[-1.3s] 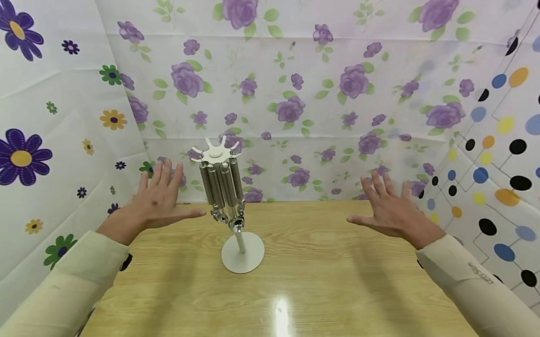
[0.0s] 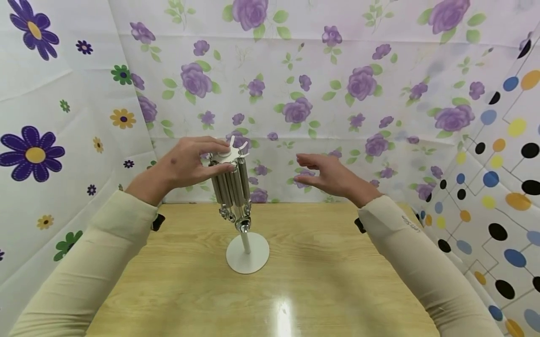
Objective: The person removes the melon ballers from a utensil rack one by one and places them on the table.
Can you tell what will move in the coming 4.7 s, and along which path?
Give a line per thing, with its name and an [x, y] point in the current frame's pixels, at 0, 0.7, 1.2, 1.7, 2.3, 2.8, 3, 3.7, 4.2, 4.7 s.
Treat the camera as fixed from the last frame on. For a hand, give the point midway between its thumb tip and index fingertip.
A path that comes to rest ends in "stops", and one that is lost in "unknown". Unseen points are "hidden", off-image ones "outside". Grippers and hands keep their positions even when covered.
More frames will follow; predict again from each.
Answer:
small steel melon baller: hidden hidden hidden [245, 177] [249, 173] [262, 174] [268, 182] [279, 210] [282, 224] [282, 235]
right hand: [291, 167] [266, 165] [250, 163] [240, 167] [246, 161] [261, 168] [266, 177] [276, 201] [279, 213] [279, 223]

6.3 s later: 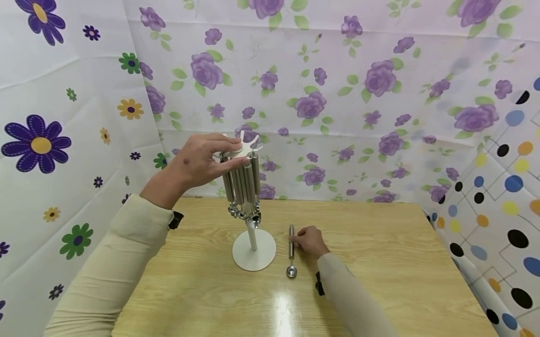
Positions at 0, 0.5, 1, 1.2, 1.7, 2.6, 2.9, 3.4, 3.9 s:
small steel melon baller: hidden hidden hidden [258, 181] [255, 181] [280, 181] [290, 189] [303, 202] [306, 213]
right hand: [290, 235] [293, 209] [281, 186] [269, 180] [251, 179] [275, 182] [286, 191] [297, 204] [301, 213]

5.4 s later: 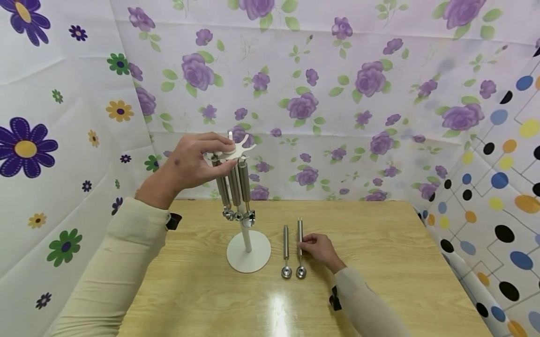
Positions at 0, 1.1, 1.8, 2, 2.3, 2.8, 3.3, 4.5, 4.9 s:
large oval steel scoop: hidden hidden hidden hidden hidden hidden [250, 184] [257, 182] [266, 180]
right hand: [296, 241] [294, 245] [296, 226] [294, 218] [289, 206] [276, 183] [256, 179] [252, 176] [261, 177]

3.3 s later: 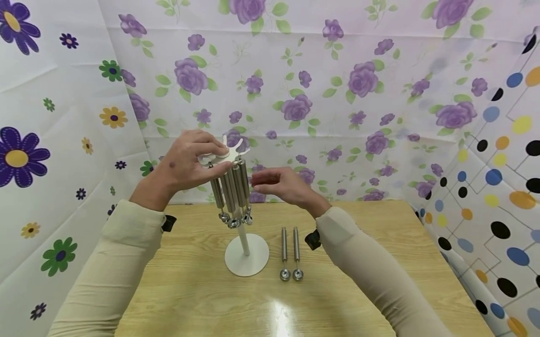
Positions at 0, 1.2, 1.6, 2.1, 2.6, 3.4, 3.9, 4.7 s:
large oval steel scoop: [245, 187] [252, 184] [260, 182] [280, 192] [292, 202] [311, 214] [314, 219] [318, 235]
right hand: [251, 182] [247, 179] [256, 180] [276, 190] [287, 199] [306, 209] [309, 216] [314, 227]

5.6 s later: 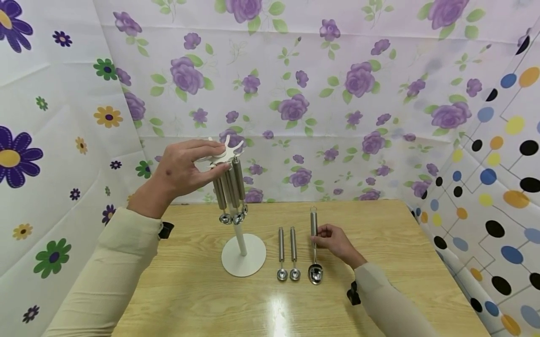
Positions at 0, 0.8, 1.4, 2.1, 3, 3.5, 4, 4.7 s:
large oval steel scoop: [315, 246] [312, 255] stops
right hand: [310, 234] [307, 242] [304, 244] [305, 245] [298, 212] [287, 194] [265, 185] [238, 182]

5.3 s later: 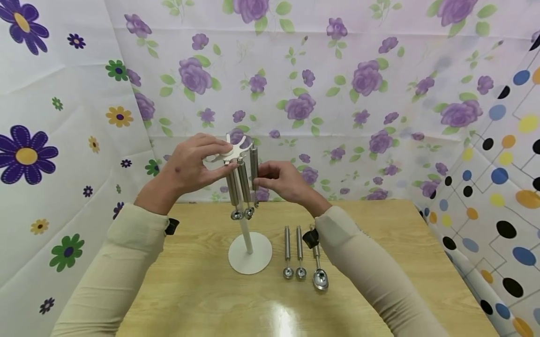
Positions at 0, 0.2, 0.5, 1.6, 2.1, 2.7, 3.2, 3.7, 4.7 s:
small steel melon baller: [255, 175] [259, 174] [275, 180] [309, 196] [318, 204] [324, 212] [329, 224] [331, 237] [335, 248]
right hand: [251, 178] [255, 178] [271, 183] [304, 199] [313, 205] [319, 213] [323, 223] [326, 233] [329, 245]

